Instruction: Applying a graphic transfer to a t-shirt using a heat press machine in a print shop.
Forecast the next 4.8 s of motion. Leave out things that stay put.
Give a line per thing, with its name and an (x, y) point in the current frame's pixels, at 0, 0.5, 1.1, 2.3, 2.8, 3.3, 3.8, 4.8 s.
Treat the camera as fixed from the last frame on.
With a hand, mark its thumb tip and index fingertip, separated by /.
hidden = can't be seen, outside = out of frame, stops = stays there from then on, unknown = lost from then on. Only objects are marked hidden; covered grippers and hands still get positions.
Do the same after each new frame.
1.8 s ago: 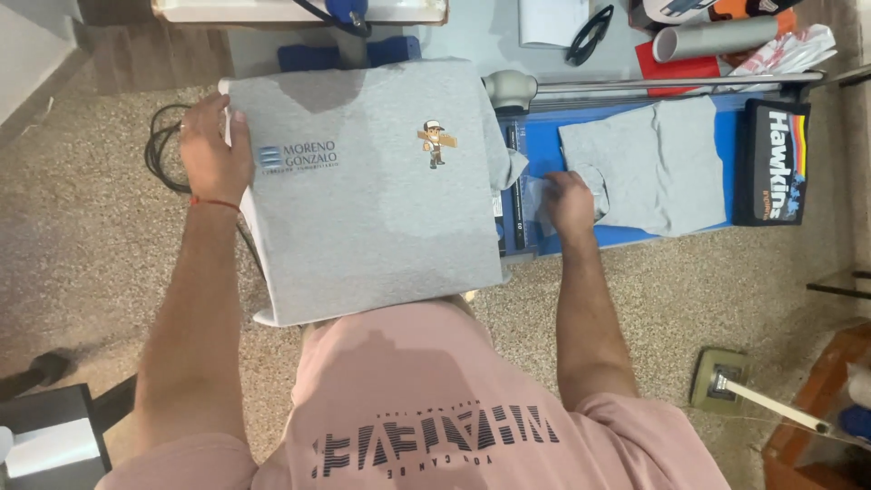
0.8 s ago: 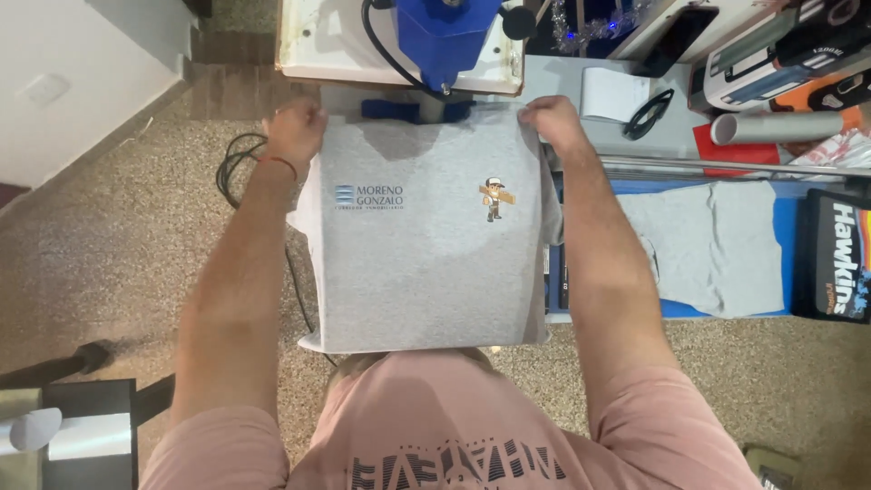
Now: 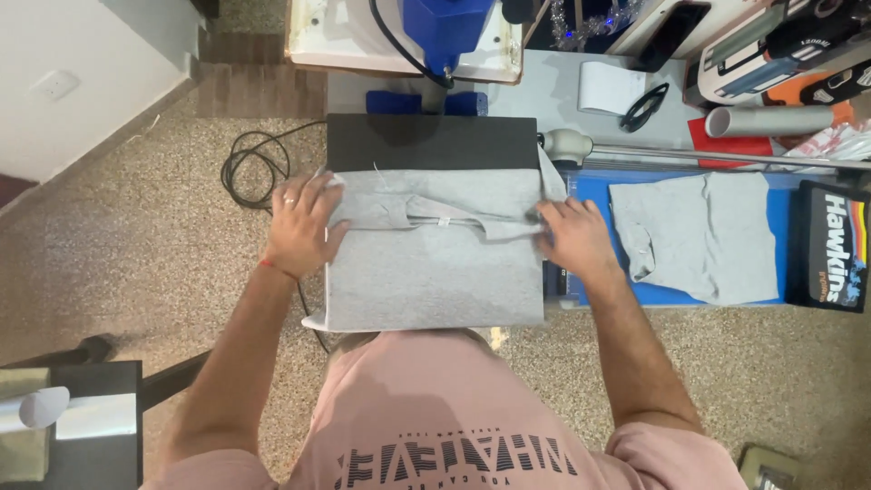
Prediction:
gray t-shirt with printed logos: (435, 252) (429, 276) (438, 363) hidden hidden outside outside outside
left hand: (348, 219)/(340, 190) (340, 333)/(342, 324) (345, 411)/(339, 404) unknown
right hand: (542, 236)/(539, 215) (548, 340)/(542, 320) (541, 409)/(535, 397) unknown

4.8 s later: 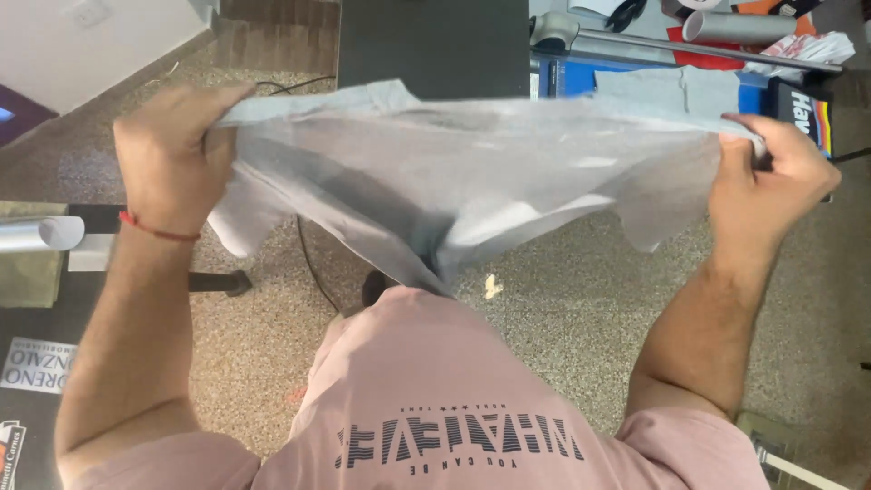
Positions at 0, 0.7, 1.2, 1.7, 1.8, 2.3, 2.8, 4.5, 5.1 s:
gray t-shirt with printed logos: (456, 177) (469, 121) (431, 113) outside outside (433, 72) (437, 72) (434, 77) (436, 87)
left hand: (212, 104)/(248, 90) (171, 63)/(184, 57) (188, 96)/(129, 37) outside outside outside outside outside (336, 1)/(345, 12)
right hand: (738, 136)/(730, 114) (786, 101)/(767, 82) unknown

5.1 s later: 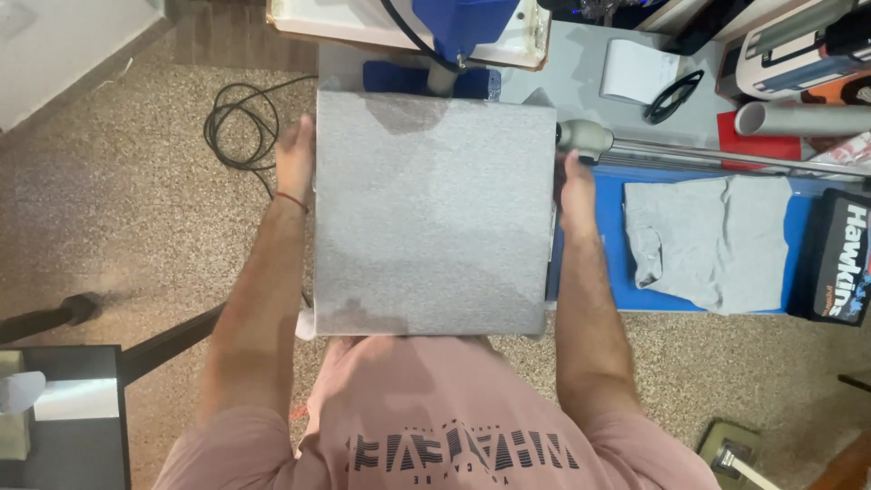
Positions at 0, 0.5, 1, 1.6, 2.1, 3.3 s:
left hand: (308, 117)/(321, 120) (306, 80)/(323, 88) (300, 121)/(302, 117) (312, 332)/(306, 330) (318, 245)/(330, 264) (325, 127)/(319, 121)
right hand: (570, 152)/(557, 152) (583, 107)/(564, 105) (524, 175)/(531, 141) (542, 333)/(540, 334) (548, 261)/(531, 264) (533, 130)/(553, 114)

